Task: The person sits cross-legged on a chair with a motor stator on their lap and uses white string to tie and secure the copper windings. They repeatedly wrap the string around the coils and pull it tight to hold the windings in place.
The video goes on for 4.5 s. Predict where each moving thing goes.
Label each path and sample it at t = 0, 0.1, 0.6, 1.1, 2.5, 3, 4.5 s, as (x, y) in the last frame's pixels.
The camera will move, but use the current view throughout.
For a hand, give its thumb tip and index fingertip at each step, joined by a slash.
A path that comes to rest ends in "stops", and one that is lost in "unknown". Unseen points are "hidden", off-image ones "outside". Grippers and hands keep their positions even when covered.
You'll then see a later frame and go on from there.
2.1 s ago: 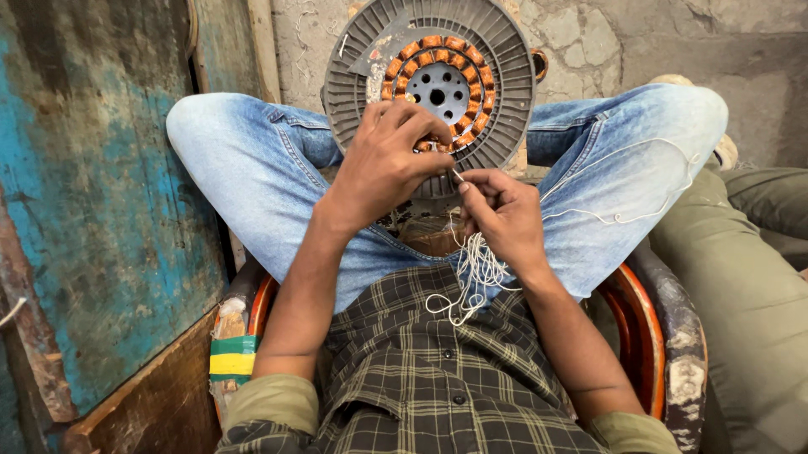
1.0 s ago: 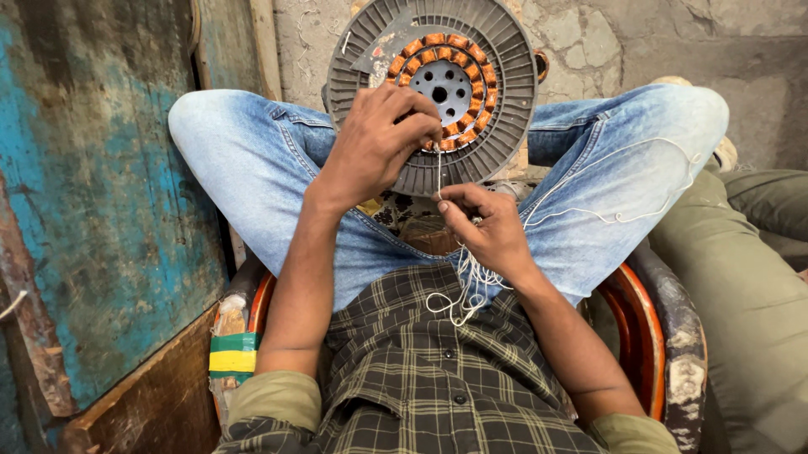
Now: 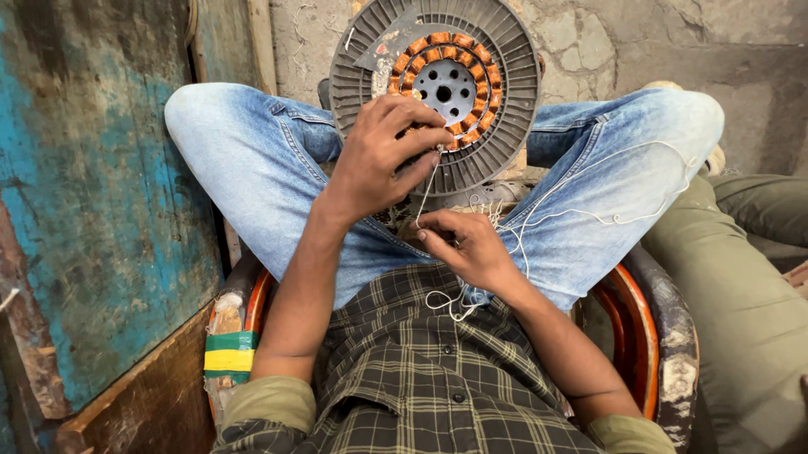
white string: (486, 259) (486, 259) (484, 258) (468, 277) (468, 280) (468, 274) (482, 241)
left hand: (437, 153)/(441, 139) (440, 156)/(441, 142) (446, 154)/(444, 133) (446, 152)/(442, 142) (446, 150)/(444, 142) (447, 151)/(438, 145) (367, 17)/(370, 15)
right hand: (423, 234)/(420, 225) (422, 233)/(420, 224) (422, 242)/(415, 233) (441, 247)/(439, 245) (446, 232)/(446, 238) (460, 229)/(457, 239) outside

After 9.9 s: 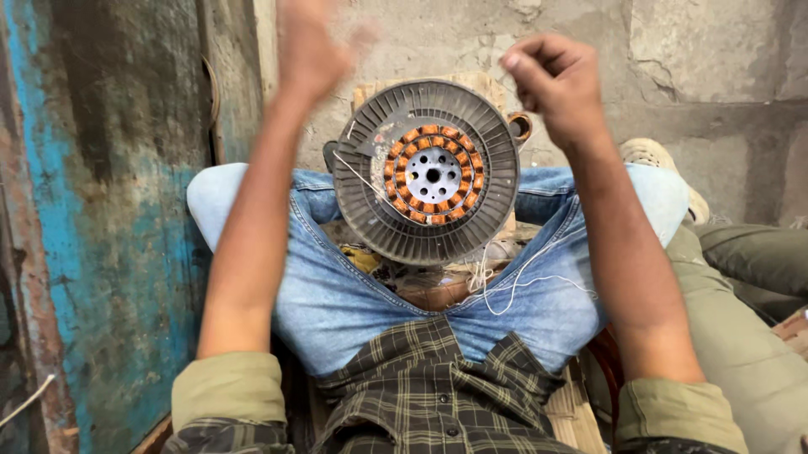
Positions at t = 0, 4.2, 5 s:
white string: (486, 277) (391, 51) (568, 73)
right hand: (508, 60)/(505, 63) (563, 48)/(565, 52) (698, 29)/(690, 35)

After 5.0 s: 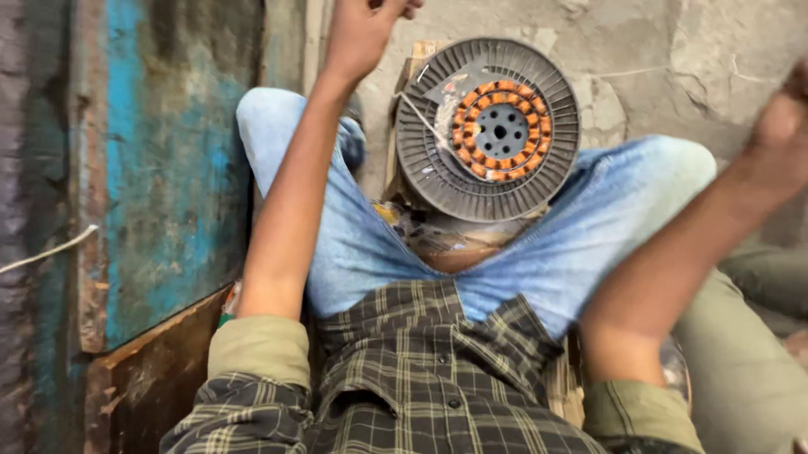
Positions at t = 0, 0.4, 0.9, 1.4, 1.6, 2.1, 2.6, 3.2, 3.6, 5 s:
white string: (606, 73) (442, 100) (452, 93) (450, 96) (453, 95) (454, 88) (452, 105) (447, 104) (387, 103) (401, 119)
motor stator with copper windings: (501, 130) (501, 130) (577, 180) (578, 176) (579, 176) (580, 167) (578, 174) (567, 171) (477, 130) (491, 146)
large grey plastic spool: (487, 130) (487, 130) (538, 164) (538, 163) (538, 163) (537, 157) (537, 161) (527, 158) (461, 129) (471, 137)
right hand: (743, 50)/(734, 56) (634, 55)/(632, 53) (590, 54)/(595, 50) (594, 57)/(598, 50) (596, 59)/(600, 52) (591, 53)/(596, 48) (593, 66)/(595, 57) (571, 59)/(574, 54) (470, 19)/(480, 17) (650, 43)/(645, 53)

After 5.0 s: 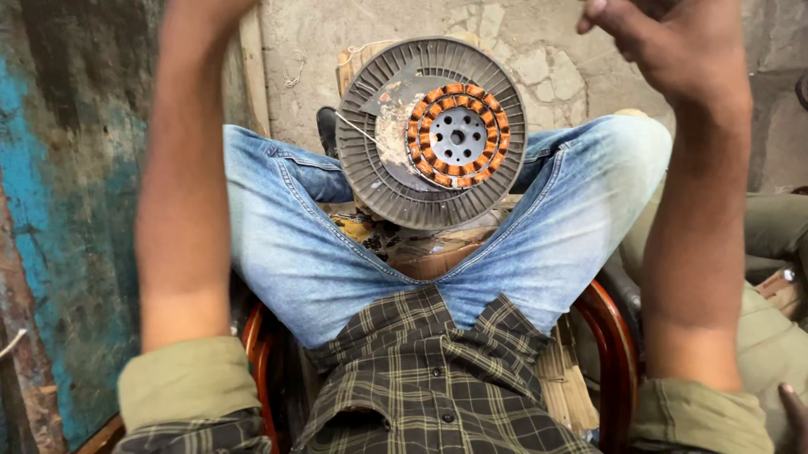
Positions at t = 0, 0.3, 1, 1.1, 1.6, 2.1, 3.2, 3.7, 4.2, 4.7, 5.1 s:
white string: (357, 129) (526, 63) (469, 90) (472, 86) (443, 84) (402, 13) (477, 80) (487, 76) (495, 98) (494, 123) (495, 120)
motor stator with copper windings: (457, 136) (457, 136) (428, 170) (431, 168) (438, 149) stops
right hand: (592, 2)/(590, 14) (512, 55)/(512, 56) (475, 113)/(471, 116) (481, 105)/(476, 105) (468, 91)/(468, 83) (538, 57)/(545, 32) (466, 112)/(476, 84) (466, 125)/(469, 104) (483, 166)/(497, 164) (469, 189)/(477, 189) (457, 190)/(461, 180)

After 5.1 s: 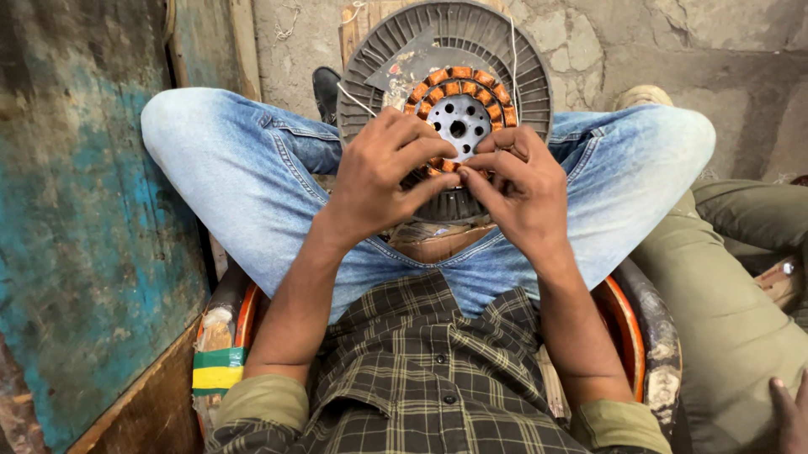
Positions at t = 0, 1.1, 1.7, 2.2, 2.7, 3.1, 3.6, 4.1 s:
white string: (515, 95) (508, 88) (484, 142) (475, 121) (459, 196) (554, 255) (571, 172) (556, 135)
left hand: (457, 184)/(445, 158) (437, 195)/(431, 183) (494, 136)/(494, 126) (493, 271)/(495, 257) (540, 388)/(541, 367) (524, 267)/(532, 230) (508, 231)/(521, 203) (442, 114)/(462, 44)
right hand: (466, 170)/(471, 160) (447, 224)/(460, 187) (464, 252)/(456, 243) (691, 142)/(681, 146) (457, 233)/(461, 217) (664, 332)/(651, 297) (712, 212)/(713, 190) outside/(716, 442)

